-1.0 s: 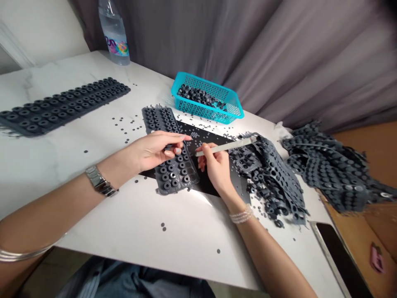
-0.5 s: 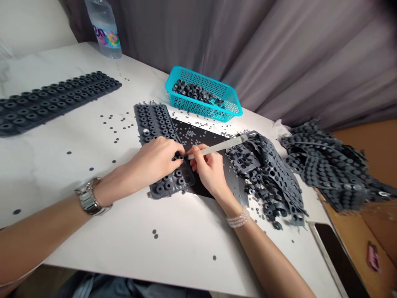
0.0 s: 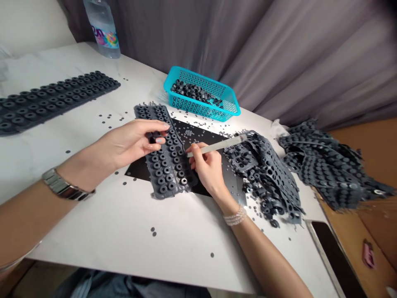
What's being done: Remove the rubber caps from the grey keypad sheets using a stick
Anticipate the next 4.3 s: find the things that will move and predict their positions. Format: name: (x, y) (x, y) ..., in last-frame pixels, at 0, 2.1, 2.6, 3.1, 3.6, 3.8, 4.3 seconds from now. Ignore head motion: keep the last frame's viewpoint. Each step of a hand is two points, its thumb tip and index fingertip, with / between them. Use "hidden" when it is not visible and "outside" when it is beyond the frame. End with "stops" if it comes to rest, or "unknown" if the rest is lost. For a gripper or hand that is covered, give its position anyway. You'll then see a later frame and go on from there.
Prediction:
white stick tool: (216, 147) (231, 144) (238, 144) (231, 148) (223, 153) (221, 155) (217, 155)
grey rubber keypad sheet: (161, 151) (161, 151) (162, 143) (163, 138) (161, 135) stops
right hand: (195, 143)/(189, 155) (212, 137)/(204, 146) (218, 137)/(212, 145) (209, 141)/(202, 149) (197, 153)/(192, 163) (196, 155)/(191, 165) (191, 157)/(188, 168)

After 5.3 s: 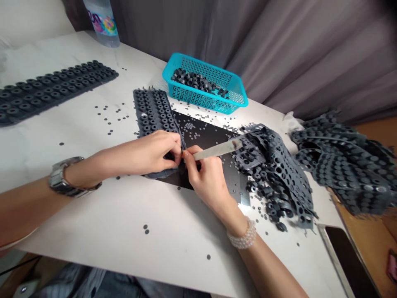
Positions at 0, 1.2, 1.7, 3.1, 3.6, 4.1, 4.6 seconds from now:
white stick tool: (215, 151) (224, 146) (232, 181) (236, 180) (255, 167) (253, 170) (249, 170)
small dark rubber caps: hidden (182, 164) (185, 162) (182, 137) (188, 140) (187, 135) (168, 137)
left hand: (176, 160)/(177, 164) (178, 161)/(185, 164) (182, 158)/(188, 161) (183, 133)/(183, 137) (188, 136)/(196, 138) (186, 132)/(187, 136) (176, 121)/(193, 127)
right hand: (186, 153)/(182, 163) (194, 148)/(190, 162) (192, 175)/(187, 173) (194, 167)/(190, 167) (216, 150)/(212, 151) (211, 153)/(207, 154) (209, 155)/(205, 156)

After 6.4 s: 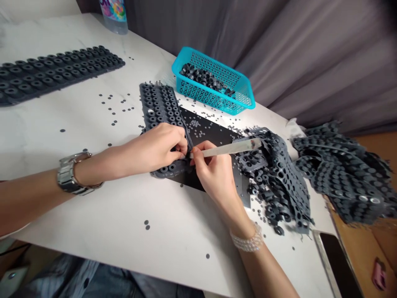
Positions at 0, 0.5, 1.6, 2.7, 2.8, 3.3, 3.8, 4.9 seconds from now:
white stick tool: (226, 149) (228, 152) (254, 157) (339, 181) (327, 177) (226, 138) (226, 142) (242, 145)
grey rubber keypad sheet: (165, 127) (164, 127) (169, 132) (169, 132) (169, 132) (166, 129) (165, 129) (168, 134)
small dark rubber caps: hidden hidden hidden hidden hidden hidden (188, 146) (182, 124)
left hand: (181, 151)/(183, 155) (181, 154)/(183, 154) (189, 133)/(189, 143) (249, 40)/(237, 51) (231, 49)/(228, 67) (183, 150)/(187, 151) (183, 149)/(184, 152) (178, 123)/(185, 122)
right hand: (195, 148)/(193, 161) (193, 147)/(193, 159) (218, 143)/(213, 153) (299, 140)/(281, 144) (286, 138)/(271, 143) (198, 136)/(196, 148) (195, 140)/(195, 152) (211, 135)/(208, 146)

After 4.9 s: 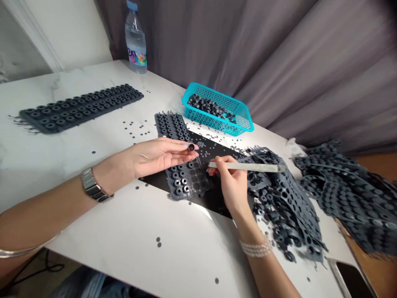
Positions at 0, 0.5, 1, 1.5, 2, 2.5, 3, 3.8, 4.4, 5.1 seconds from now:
white stick tool: (244, 166) (242, 167) (229, 162) (223, 162) (244, 164) (246, 164) (232, 154) (221, 154) (227, 156) (226, 156)
small dark rubber caps: (192, 147) (186, 151) (187, 149) (188, 148) (189, 146) (181, 149) (173, 147) hidden hidden (175, 145)
left hand: (188, 147)/(194, 145) (185, 140)/(186, 140) (191, 166)/(198, 165) (192, 163)/(191, 171) (188, 145)/(189, 144) (185, 146)/(192, 143) (181, 145)/(191, 139) (189, 158)/(190, 163) (189, 160)/(191, 164) (190, 141)/(187, 142)
right hand: (217, 156)/(214, 166) (215, 156)/(211, 166) (203, 158)/(201, 168) (200, 160)/(198, 169) (218, 154)/(213, 163) (220, 153)/(215, 161) (207, 147)/(204, 155) (200, 154)/(199, 163) (201, 153)/(199, 162) (202, 152)/(200, 161)

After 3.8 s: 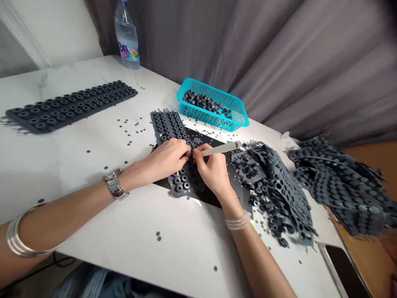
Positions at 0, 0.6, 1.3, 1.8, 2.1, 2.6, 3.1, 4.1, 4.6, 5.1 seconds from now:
white stick tool: (218, 149) (223, 151) (222, 151) (244, 153) (239, 153) (239, 152) (234, 153) (216, 147) (226, 148) (222, 156)
grey rubber keypad sheet: (175, 151) (175, 152) (178, 155) (178, 155) (178, 155) (178, 155) (178, 155) (176, 153) (177, 154) (176, 159)
small dark rubber caps: hidden hidden (172, 142) (181, 146) (177, 146) (177, 143) hidden hidden hidden hidden
left hand: (186, 155)/(187, 159) (186, 157)/(188, 160) (186, 138)/(183, 138) (184, 144)/(190, 142) (181, 140)/(190, 139) (179, 139)/(187, 131) unknown
right hand: (197, 150)/(196, 159) (198, 149)/(196, 158) (199, 148)/(197, 157) (218, 144)/(214, 151) (214, 145)/(211, 152) (214, 144)/(210, 152) (212, 144)/(208, 153) (194, 147)/(192, 155) (204, 143)/(200, 151) (198, 152)/(197, 161)

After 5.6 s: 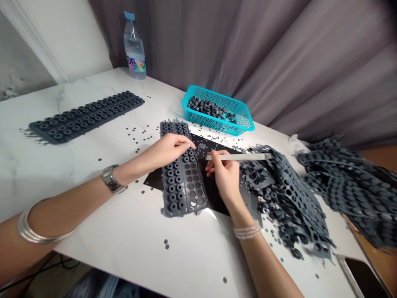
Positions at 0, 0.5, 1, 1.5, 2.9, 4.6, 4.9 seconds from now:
white stick tool: (238, 156) (225, 155) (230, 154) (235, 156) (231, 155) (233, 162) (208, 181)
small dark rubber caps: hidden hidden hidden (184, 145) (174, 140) (182, 147) (184, 148)
left hand: (190, 150)/(194, 151) (193, 158)/(195, 159) (191, 138)/(189, 139) (185, 143)/(191, 140) (183, 135)/(181, 134) (186, 135)/(196, 140) (186, 141)/(198, 138)
right hand: (214, 150)/(211, 157) (204, 152)/(202, 163) (207, 150)/(204, 159) (212, 148)/(209, 158) (208, 149)/(204, 158) (222, 140)/(212, 143) (194, 153)/(208, 161)

